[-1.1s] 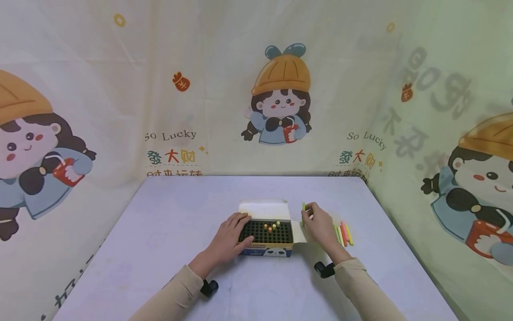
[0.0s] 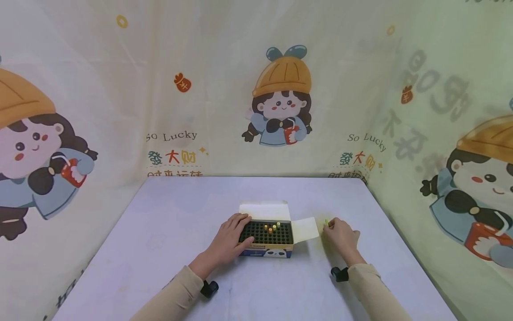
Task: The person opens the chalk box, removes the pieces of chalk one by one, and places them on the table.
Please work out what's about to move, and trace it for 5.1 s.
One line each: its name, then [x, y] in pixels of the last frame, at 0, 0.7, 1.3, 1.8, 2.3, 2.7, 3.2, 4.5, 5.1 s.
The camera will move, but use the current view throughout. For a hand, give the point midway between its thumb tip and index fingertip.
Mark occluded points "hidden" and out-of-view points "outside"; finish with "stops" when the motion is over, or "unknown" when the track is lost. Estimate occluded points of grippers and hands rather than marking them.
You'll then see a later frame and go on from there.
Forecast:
green chalk stick: [325, 223] [330, 227] [333, 227] [334, 227] [334, 229] [334, 231] stops
right hand: [331, 230] [335, 231] [337, 229] [337, 229] [334, 219] [321, 204] [291, 209] [278, 226] [279, 222]

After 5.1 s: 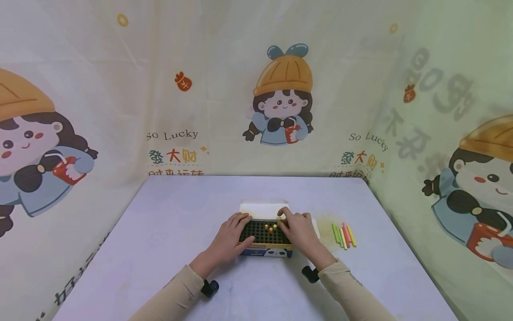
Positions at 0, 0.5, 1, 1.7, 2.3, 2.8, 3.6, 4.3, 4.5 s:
pale yellow-green chalk stick: [280, 219] [280, 218] [281, 217] [285, 210] [294, 204] [306, 203] [322, 213] [326, 222] [329, 224]
right hand: [279, 221] [279, 221] [280, 219] [284, 208] [293, 202] [305, 203] [323, 214] [328, 224] [330, 226]

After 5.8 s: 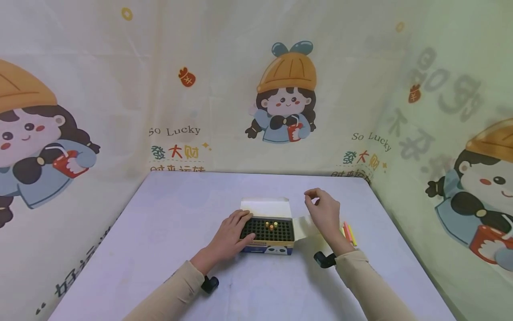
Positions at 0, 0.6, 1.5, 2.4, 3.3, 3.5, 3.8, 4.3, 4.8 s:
yellow chalk stick: [276, 225] [276, 225] [275, 224] [276, 219] [276, 219] [275, 219] [277, 217] [280, 213] [285, 209]
right hand: [308, 197] [277, 225] [274, 227] [275, 222] [275, 227] [276, 229] [277, 226] [279, 222] [284, 212]

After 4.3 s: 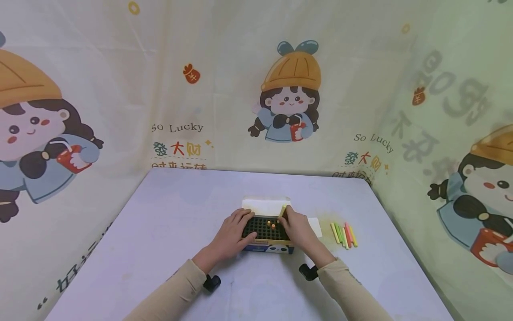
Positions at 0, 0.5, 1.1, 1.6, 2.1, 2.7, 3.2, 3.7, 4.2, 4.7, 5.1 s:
yellow chalk stick: [282, 212] [286, 209] [295, 207] [304, 207] [317, 207] [325, 222] [328, 225] [331, 229] [330, 228] [333, 232] [335, 236]
right hand: [281, 221] [285, 212] [295, 207] [304, 207] [318, 208] [326, 223] [329, 229] [333, 234] [332, 231] [323, 202] [292, 204]

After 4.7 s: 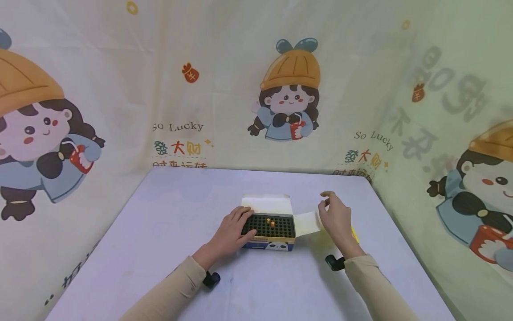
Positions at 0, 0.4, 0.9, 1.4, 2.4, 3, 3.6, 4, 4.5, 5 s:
orange chalk stick: [273, 224] [273, 224] [273, 224] [273, 224] [274, 221] [273, 220] [274, 214] [280, 207] [293, 204] [307, 207]
right hand: [323, 200] [292, 202] [277, 227] [272, 229] [273, 221] [270, 224] [274, 213] [279, 204] [292, 203] [307, 207]

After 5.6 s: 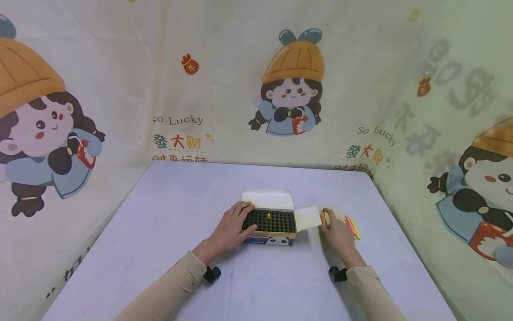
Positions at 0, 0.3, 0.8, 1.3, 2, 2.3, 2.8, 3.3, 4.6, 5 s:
orange chalk stick: [324, 218] [330, 222] [330, 223] stops
right hand: [324, 219] [332, 224] [336, 225] [324, 203] [274, 213] [270, 219] [267, 219] [268, 218] [267, 217] [270, 209]

